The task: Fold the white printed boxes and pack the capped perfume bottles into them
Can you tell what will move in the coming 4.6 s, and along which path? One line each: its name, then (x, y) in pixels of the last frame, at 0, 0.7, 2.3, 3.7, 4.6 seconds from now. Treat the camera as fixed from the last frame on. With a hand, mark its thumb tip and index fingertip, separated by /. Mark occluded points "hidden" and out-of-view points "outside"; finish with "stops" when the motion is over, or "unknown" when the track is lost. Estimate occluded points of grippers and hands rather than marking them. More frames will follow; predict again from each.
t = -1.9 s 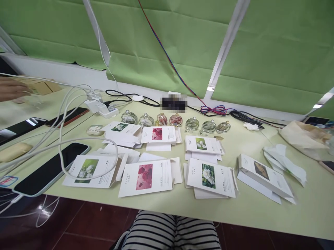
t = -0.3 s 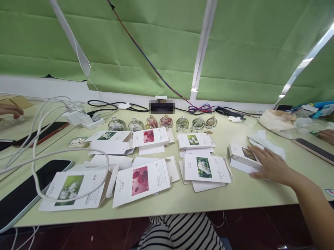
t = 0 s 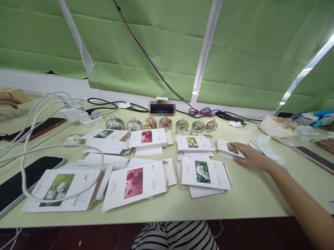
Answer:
white box with dark green flower picture: (204, 173) (204, 175) (202, 175) (205, 178) (206, 180)
right hand: (234, 157)/(231, 144) (216, 195)/(206, 161) (213, 193)/(207, 168) (228, 171)/(220, 164) (226, 172)/(218, 169)

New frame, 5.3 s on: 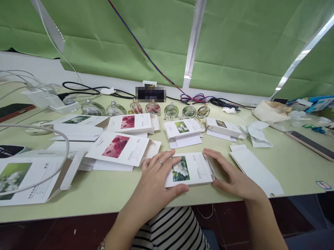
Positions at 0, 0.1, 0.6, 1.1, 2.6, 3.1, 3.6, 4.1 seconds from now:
white box with dark green flower picture: (188, 169) (188, 170) (188, 171) (188, 171) (188, 169) (188, 171) (195, 175) (232, 172)
plain white cardboard insert: (257, 170) (257, 170) (257, 170) (257, 170) (257, 170) (256, 161) (241, 158) hidden
left hand: (187, 185)/(179, 160) (187, 185)/(180, 162) (186, 187)/(180, 164) (186, 187)/(180, 164) (186, 186)/(179, 163) (187, 188)/(181, 165) (188, 193)/(190, 171) (223, 197)/(225, 172)
right hand: (212, 179)/(205, 154) (213, 177)/(206, 151) (213, 178)/(208, 153) (211, 179)/(206, 152) (212, 174)/(206, 157) (244, 170)/(238, 163) (239, 168)/(249, 153) unknown

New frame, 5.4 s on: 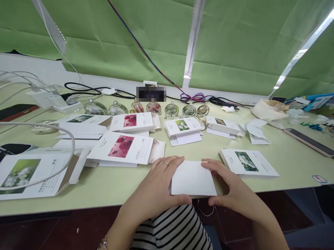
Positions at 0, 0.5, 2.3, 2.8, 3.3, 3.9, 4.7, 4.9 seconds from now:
white box with dark green flower picture: (249, 163) (249, 163) (221, 163) (211, 165) (219, 182) (216, 175) (213, 166) (214, 166)
plain white cardboard insert: (193, 178) (174, 176) (176, 174) (182, 147) (206, 146) (196, 147) (197, 157) (190, 157)
left hand: (193, 203)/(183, 159) (199, 216)/(191, 168) (201, 223)/(200, 193) (206, 173)/(185, 136) (215, 187)/(195, 137) (212, 176)/(191, 140) (202, 192)/(177, 133) (204, 197)/(179, 157)
right hand: (206, 199)/(201, 165) (197, 219)/(195, 171) (228, 189)/(209, 147) (219, 197)/(205, 146) (207, 192)/(205, 147) unknown

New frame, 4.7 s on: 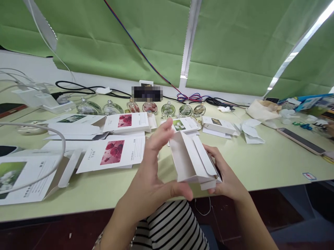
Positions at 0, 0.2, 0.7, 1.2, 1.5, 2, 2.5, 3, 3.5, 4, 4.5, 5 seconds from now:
white box with dark green flower picture: (209, 167) (210, 167) (208, 162) (204, 160) (202, 156) (202, 153) (232, 161) (250, 145) (250, 145) (251, 149) (227, 143) (229, 155)
plain white cardboard insert: (189, 158) (183, 158) (191, 154) (194, 152) (195, 149) hidden hidden hidden hidden hidden hidden hidden
left hand: (197, 194)/(172, 134) (199, 198)/(174, 158) (211, 196)/(200, 160) (197, 165)/(195, 142) (191, 168)/(201, 149) (196, 171)/(207, 150) (209, 184)/(213, 159) (175, 177)/(182, 165) (176, 181)/(182, 171) stops
right hand: (210, 194)/(201, 146) (210, 193)/(202, 146) (209, 187)/(204, 146) (203, 181)/(208, 141) (201, 180)/(208, 141) (198, 178)/(209, 142) (208, 177)/(211, 171) (238, 159)/(247, 159) (235, 160)/(245, 161) (231, 160)/(244, 163) (225, 161)/(246, 149) (238, 167)/(237, 152)

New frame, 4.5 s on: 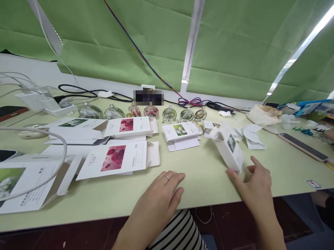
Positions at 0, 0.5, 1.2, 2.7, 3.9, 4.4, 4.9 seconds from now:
white box with dark green flower picture: (230, 149) (231, 160) (238, 162) stops
round pale green perfume bottle: (186, 115) (186, 115) (185, 116) (183, 177) (181, 172) stops
small silver spray nozzle: hidden hidden hidden (187, 123) (183, 164) stops
left hand: (179, 187)/(186, 177) (179, 189)/(186, 178) (177, 191)/(185, 183) (173, 186)/(179, 169) (176, 178)/(178, 164) stops
right hand: (228, 167)/(249, 155) (241, 173)/(240, 157) (188, 116)/(188, 110) (191, 122)/(187, 124) (188, 163)/(182, 163) (192, 163)/(184, 166) (190, 165)/(184, 166)

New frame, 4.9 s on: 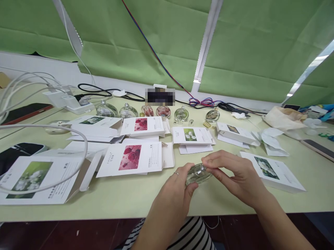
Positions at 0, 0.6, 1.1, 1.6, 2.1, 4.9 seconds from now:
white box with dark green flower picture: (271, 171) (271, 171) (271, 171) (271, 171) (271, 171) (256, 166)
round pale green perfume bottle: (198, 174) (200, 175) (198, 176) (199, 175) (199, 175) (204, 180)
silver bottle cap: (191, 122) (191, 121) (213, 124) (207, 166) (206, 165) (209, 167)
left hand: (192, 182)/(193, 167) (193, 182)/(194, 168) (191, 183)/(195, 168) (192, 183)/(194, 167) (193, 181)/(195, 164) (172, 217)/(171, 184)
right hand: (210, 169)/(204, 170) (191, 120)/(190, 119) (217, 125)/(215, 117) (212, 169)/(205, 162) (208, 178)/(203, 158) (263, 184)/(253, 153)

